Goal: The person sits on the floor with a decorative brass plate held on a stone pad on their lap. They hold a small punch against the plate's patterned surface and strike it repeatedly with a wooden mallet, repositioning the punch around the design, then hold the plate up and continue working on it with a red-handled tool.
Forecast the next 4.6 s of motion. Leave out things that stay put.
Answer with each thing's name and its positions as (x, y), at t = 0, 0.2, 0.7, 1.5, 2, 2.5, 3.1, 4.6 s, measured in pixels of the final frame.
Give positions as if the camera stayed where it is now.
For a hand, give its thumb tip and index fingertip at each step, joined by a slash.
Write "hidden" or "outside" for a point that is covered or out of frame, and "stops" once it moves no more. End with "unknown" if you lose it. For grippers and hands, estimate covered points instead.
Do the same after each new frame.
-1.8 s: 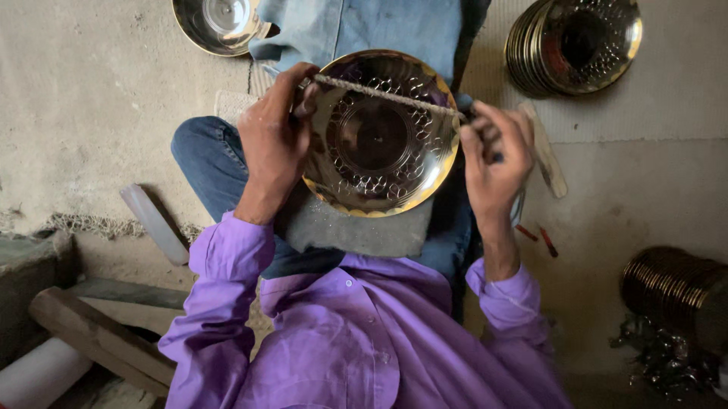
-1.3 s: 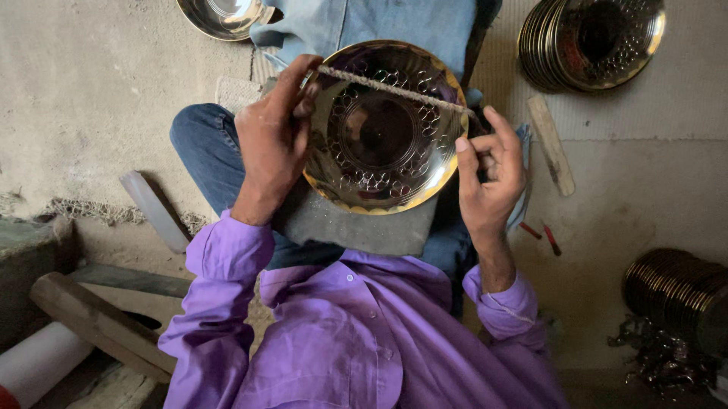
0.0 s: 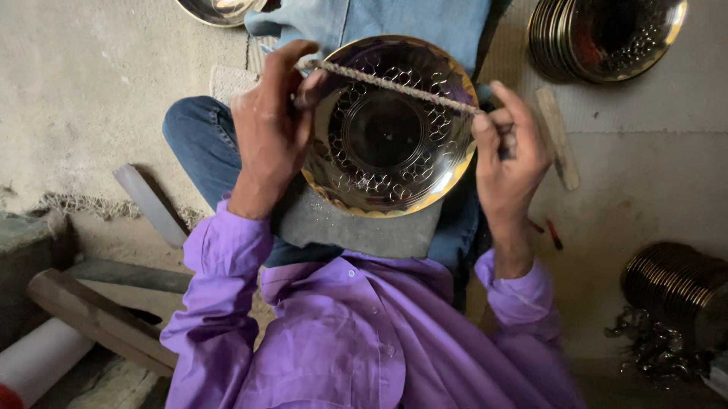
engraved brass plate: (388, 126) (389, 122) (386, 112) (399, 170) (405, 168) (373, 127) (374, 131) (373, 135)
twisted rope: (394, 86) (400, 83) (418, 7) (378, 15) stops
left hand: (318, 76)/(305, 50) (317, 75)/(314, 47) outside (308, 169)/(307, 154) (322, 186)/(310, 167) (286, 114)/(287, 105) (287, 122)/(285, 111) (289, 125)/(286, 117)
right hand: (483, 117)/(496, 91) (485, 120)/(490, 103) (517, 4)/outside (362, 286)/(352, 273) (314, 245)/(310, 228) (426, 205)/(444, 190) (413, 205)/(420, 201) (406, 205)/(414, 204)

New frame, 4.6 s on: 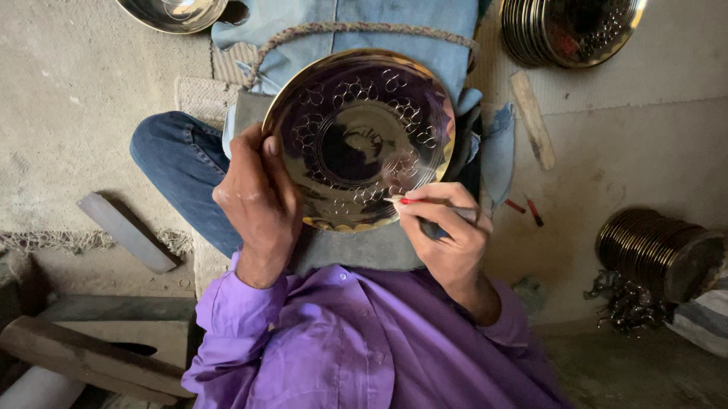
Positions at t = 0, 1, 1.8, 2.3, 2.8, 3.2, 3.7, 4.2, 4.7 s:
engraved brass plate: (358, 139) (358, 139) (361, 139) (369, 141) stops
red-handled engraving tool: (428, 207) (425, 204) (428, 208) (436, 209) (430, 216) (427, 214) (427, 217) (429, 220) (442, 211)
left hand: (269, 136)/(264, 128) (266, 139)/(263, 128) (268, 138)/(265, 129) (287, 178)/(277, 187) (290, 152)/(281, 162) (285, 153)/(281, 162) (285, 154)/(283, 160) (284, 153)/(282, 159) (297, 189)/(291, 204)
right hand: (396, 205)/(405, 204) (397, 204)/(407, 203) (397, 212)/(405, 210) (401, 212)/(410, 213) (404, 212)/(410, 213) (396, 210)/(405, 212) (392, 212)/(402, 213) (393, 221)/(401, 220) (407, 214)/(416, 213)

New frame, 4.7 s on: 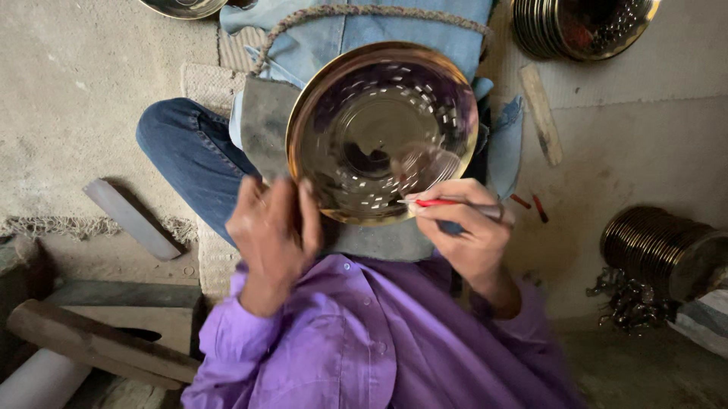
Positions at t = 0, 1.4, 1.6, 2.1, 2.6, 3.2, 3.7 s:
red-handled engraving tool: (448, 204) (428, 210) (428, 211) (444, 201) (418, 218) (428, 204) (429, 208)
left hand: (303, 180)/(297, 194) (294, 174)/(288, 190) (295, 175)/(288, 189) (308, 193)/(297, 198) (286, 176)/(270, 166) (312, 207)/(301, 199) (313, 207)/(302, 197)
right hand: (413, 206)/(422, 206) (391, 201)/(402, 204) (390, 209)/(401, 212) (409, 206)/(420, 205) (378, 214)/(389, 217) (393, 198)/(404, 203) (391, 204)/(402, 207)

